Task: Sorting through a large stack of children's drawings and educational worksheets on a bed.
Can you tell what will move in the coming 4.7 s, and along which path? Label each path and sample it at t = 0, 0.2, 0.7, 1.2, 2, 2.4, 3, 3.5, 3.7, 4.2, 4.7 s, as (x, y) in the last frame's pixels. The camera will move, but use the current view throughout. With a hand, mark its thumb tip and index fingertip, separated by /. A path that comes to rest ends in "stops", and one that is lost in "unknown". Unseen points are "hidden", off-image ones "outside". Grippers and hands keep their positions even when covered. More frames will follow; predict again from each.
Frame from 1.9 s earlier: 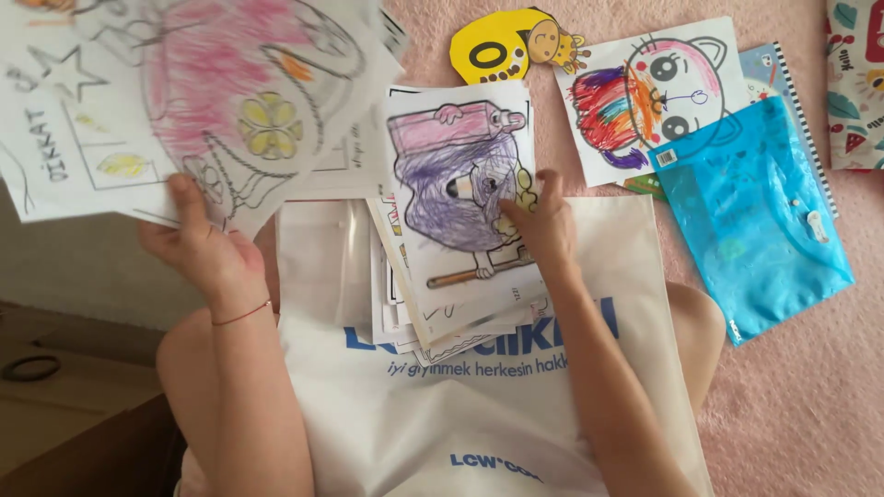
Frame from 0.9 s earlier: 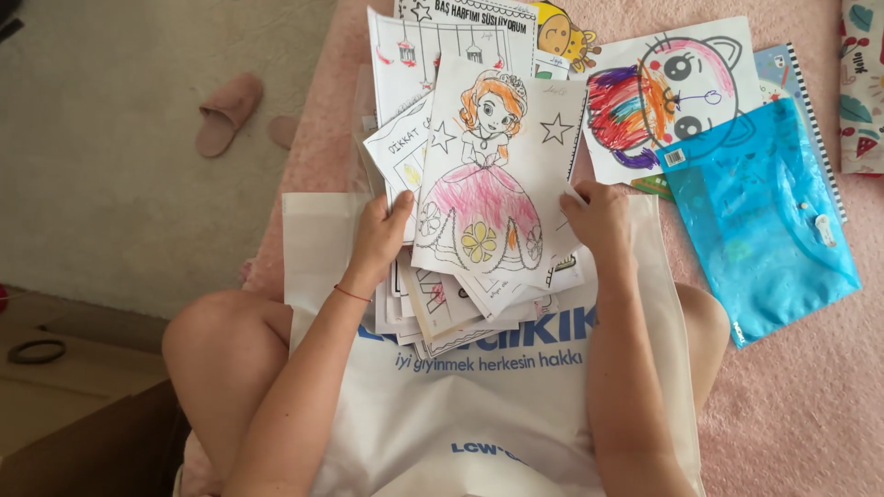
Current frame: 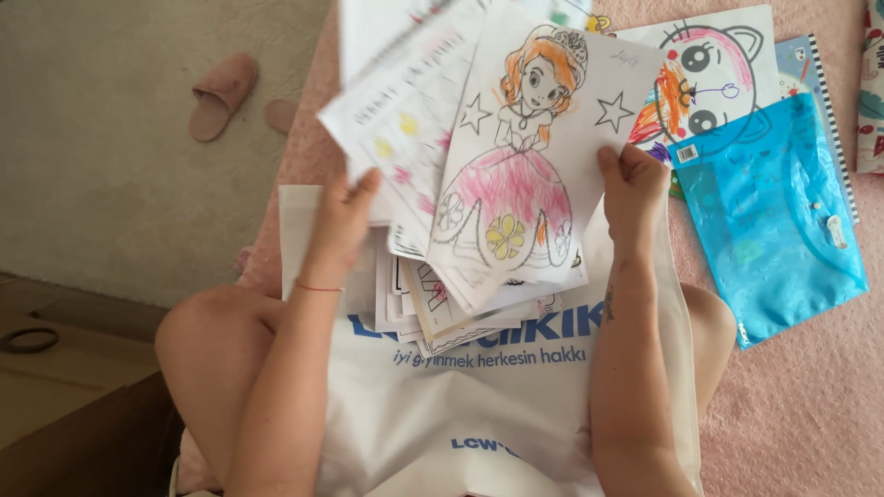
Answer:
princess coloring page: (532, 152) (541, 151) (482, 222) (489, 305) stops
leaf pattern worksheet: (407, 131) (352, 117) (261, 61) (457, 152) (436, 178) (425, 175) (453, 121) (457, 118) (421, 156) (393, 138) (406, 160)
number 2 tracing worksheet: hidden hidden hidden (559, 89) (527, 124) (527, 124) (527, 124) (447, 258) (456, 278) (346, 274) (417, 288)
mosque and crescent coloring page: (394, 28) (311, 28) (21, 30) (379, 25) (416, 29) (416, 29) (385, 77) (362, 113) (337, 92) (242, 36) (343, 17)
left hand: (375, 175)/(388, 173) (289, 150)/(297, 139) (233, 140)/(231, 123) (375, 169)/(388, 172) (414, 201)/(411, 188) (364, 159)/(320, 121) (324, 153)/(339, 149) (382, 166)/(331, 124) (363, 164)/(340, 135) (336, 178)/(312, 129) (362, 182)/(361, 155)
right hand: (604, 151)/(608, 175) (613, 145)/(610, 163) (546, 174)/(593, 129) (560, 176)/(574, 170) (516, 190)/(534, 157) (519, 179)/(518, 170) (543, 188)/(546, 205) (526, 172)/(529, 153) (499, 187)/(497, 180) (545, 175)/(537, 174) (473, 198)/(489, 173)

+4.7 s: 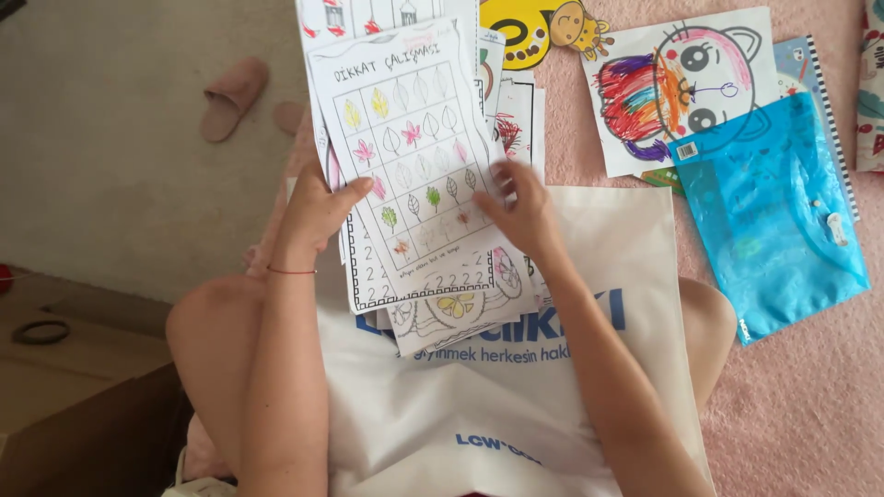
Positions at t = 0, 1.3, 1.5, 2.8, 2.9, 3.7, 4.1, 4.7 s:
princess coloring page: (459, 306) (459, 306) (459, 306) (478, 271) (446, 241) (453, 271) stops
leaf pattern worksheet: (412, 159) (472, 238) hidden hidden hidden hidden hidden hidden
number 2 tracing worksheet: (421, 283) (396, 117) (436, 142) (565, 86) (603, 79) (626, 115) stops
mosque and crescent coloring page: (352, 21) (172, 49) (293, 32) (396, 114) (362, 79) (379, 86) (410, 133) (420, 115)
apple counting worksheet: hidden hidden hidden hidden hidden outside (571, 32) (580, 73)
letter L coloring worksheet: hidden hidden hidden outside outside (548, 58) outside (542, 52)
left hand: (368, 180)/(367, 154) (279, 126)/(262, 110) (351, 139)/(336, 112) (379, 181)/(362, 148) (334, 159)/(326, 143) (352, 175)/(349, 140) (372, 185)/(376, 168) (384, 197)/(386, 166)
right hand: (476, 197)/(492, 172) (567, 154)/(589, 123) (601, 137)/(582, 130) (614, 134)/(606, 138) (632, 132)/(620, 136) (569, 163)/(564, 135) (499, 176)/(505, 172) (546, 144)/(533, 133)

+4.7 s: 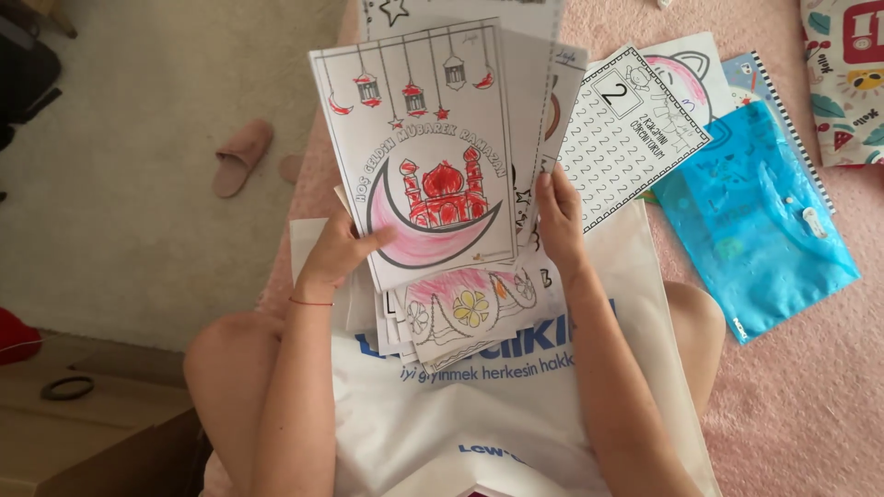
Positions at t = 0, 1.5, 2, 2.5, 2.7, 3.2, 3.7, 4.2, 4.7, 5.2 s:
princess coloring page: (467, 301) (467, 301) (467, 301) (404, 259) (380, 242) (383, 225) (402, 178) stops
mosque and crescent coloring page: (421, 159) (422, 121) (427, 168) (433, 220) (433, 220) (433, 220) (422, 239) (447, 291) (448, 319) (447, 268)
apple counting worksheet: (559, 110) (399, 251) (423, 215) (419, 232) (561, 169) (587, 177) stops
letter L coloring worksheet: (522, 97) (475, 107) (458, 163) (458, 163) (458, 163) (458, 163) (458, 163) (458, 163) (471, 187) (514, 173)
left hand: (395, 235)/(395, 207) (371, 222)/(386, 210) (389, 211)/(369, 184) (340, 197)/(339, 184) (337, 185)/(335, 183) (357, 188)/(353, 176) (369, 197)/(355, 156) (394, 215)/(396, 204) (372, 285)/(390, 253) (401, 225)/(397, 191)
right hand: (541, 176)/(528, 167) (474, 234)/(467, 221) (508, 201)/(503, 187) (508, 208)/(506, 193) (649, 176)/(666, 167) (604, 187)/(648, 158) (499, 215)/(528, 169) (513, 252)/(513, 251) (477, 298)/(482, 209) (565, 200)/(562, 198)

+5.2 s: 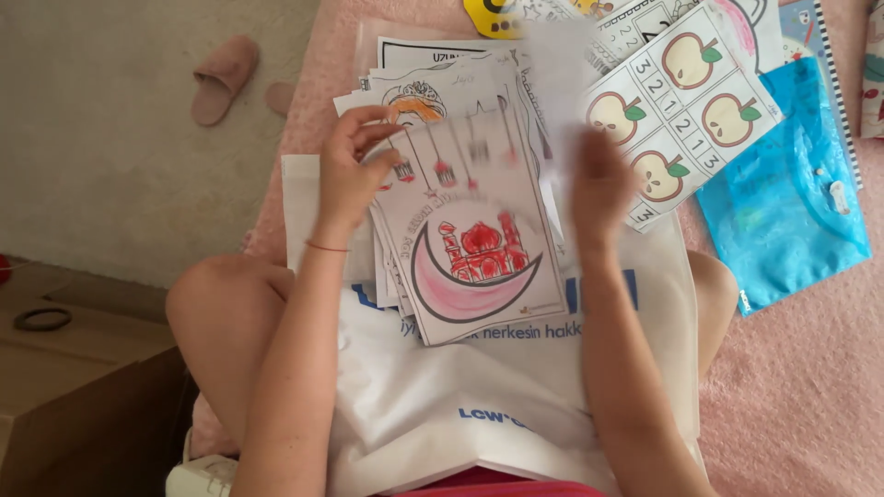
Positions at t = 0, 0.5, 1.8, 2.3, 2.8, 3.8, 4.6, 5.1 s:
leaf pattern worksheet: hidden hidden (440, 101) (440, 101) (440, 101) (440, 101) (448, 168) (467, 171)
mosque and crescent coloring page: (467, 221) (434, 265) hidden hidden hidden hidden hidden hidden
letter L coloring worksheet: (559, 110) (481, 184) (449, 168) (523, 186) (566, 138) (457, 235) (457, 251) (469, 236)
children and globe coloring page: (467, 306) (467, 306) (467, 306) (467, 306) (467, 306) (447, 212) (448, 231) (459, 229)
left hand: (405, 164)/(402, 124) (347, 133)/(337, 123) (456, 199)/(450, 170) (448, 208)/(395, 164) (449, 209)/(428, 158) (388, 260)/(384, 258) (395, 153)/(360, 119) (413, 167)/(407, 176)
right hand: (586, 147)/(582, 145) (490, 257)/(465, 259) (567, 182)/(591, 156) (568, 166)/(618, 122) (629, 148)/(629, 149) (534, 232)/(514, 186) (524, 244)/(500, 230) (528, 245)/(511, 231)

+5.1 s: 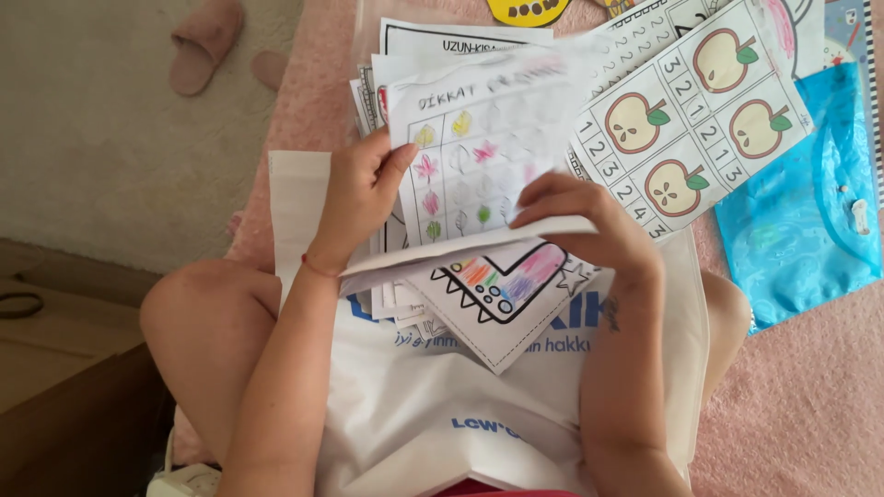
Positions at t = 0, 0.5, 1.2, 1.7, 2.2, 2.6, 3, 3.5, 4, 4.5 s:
leaf pattern worksheet: (477, 159) (498, 164) (477, 171) (468, 168) (418, 158) (416, 166) (416, 166) (422, 171) (422, 171) hidden
letter L coloring worksheet: (504, 276) (553, 277) (532, 276) (547, 262) (694, 109) (694, 108) (665, 107) (673, 158) (675, 177) (465, 201)
left hand: (412, 147)/(405, 155) (402, 157)/(410, 147) (378, 153)/(372, 182) (370, 148)/(367, 177) (344, 101)/(351, 122) (341, 106)/(350, 114) (344, 108)/(351, 111) (348, 111)/(357, 125) (350, 113)/(356, 132) (416, 156)/(406, 115)
right hand: (534, 238)/(518, 222) (680, 225)/(603, 209) (602, 242)/(579, 223) (622, 251)/(595, 222) (778, 146)/(811, 133) (798, 149)/(816, 126) (773, 162)/(802, 149) (727, 168)/(752, 149) (692, 146)/(689, 139) (520, 162)/(591, 101)

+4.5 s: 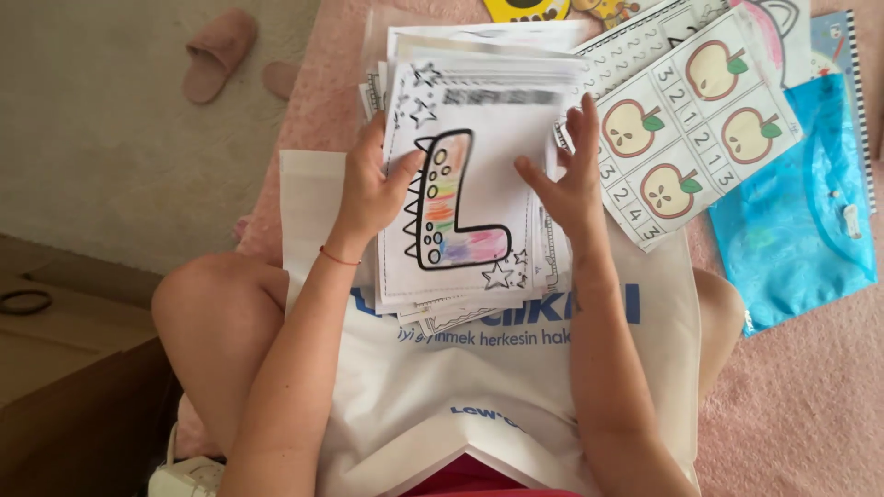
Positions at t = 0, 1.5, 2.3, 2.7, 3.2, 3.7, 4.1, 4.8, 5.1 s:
mosque and crescent coloring page: hidden hidden hidden hidden hidden (490, 132) (476, 162) hidden hidden
letter L coloring worksheet: (467, 193) (477, 189) (499, 202) (489, 209) (482, 212) (490, 254) (487, 270) (474, 260) (481, 261)
large stack of worksheets: (470, 228) (472, 189) (484, 194) (460, 190) (474, 194) stops
left hand: (419, 150)/(410, 110) (416, 154)/(406, 134) (429, 143)/(436, 155) (432, 145)/(440, 154) (424, 134)/(404, 77) (444, 213)/(449, 204) (424, 133)/(409, 110) (414, 132)/(401, 117) (414, 138)/(397, 109)
right hand: (520, 158)/(589, 98) (526, 166)/(549, 141) (503, 154)/(535, 70) (472, 173)/(503, 90) (489, 158)/(491, 126) (502, 185)/(486, 168) (492, 206)/(476, 195) (489, 194)/(480, 186) (492, 199)/(484, 190)

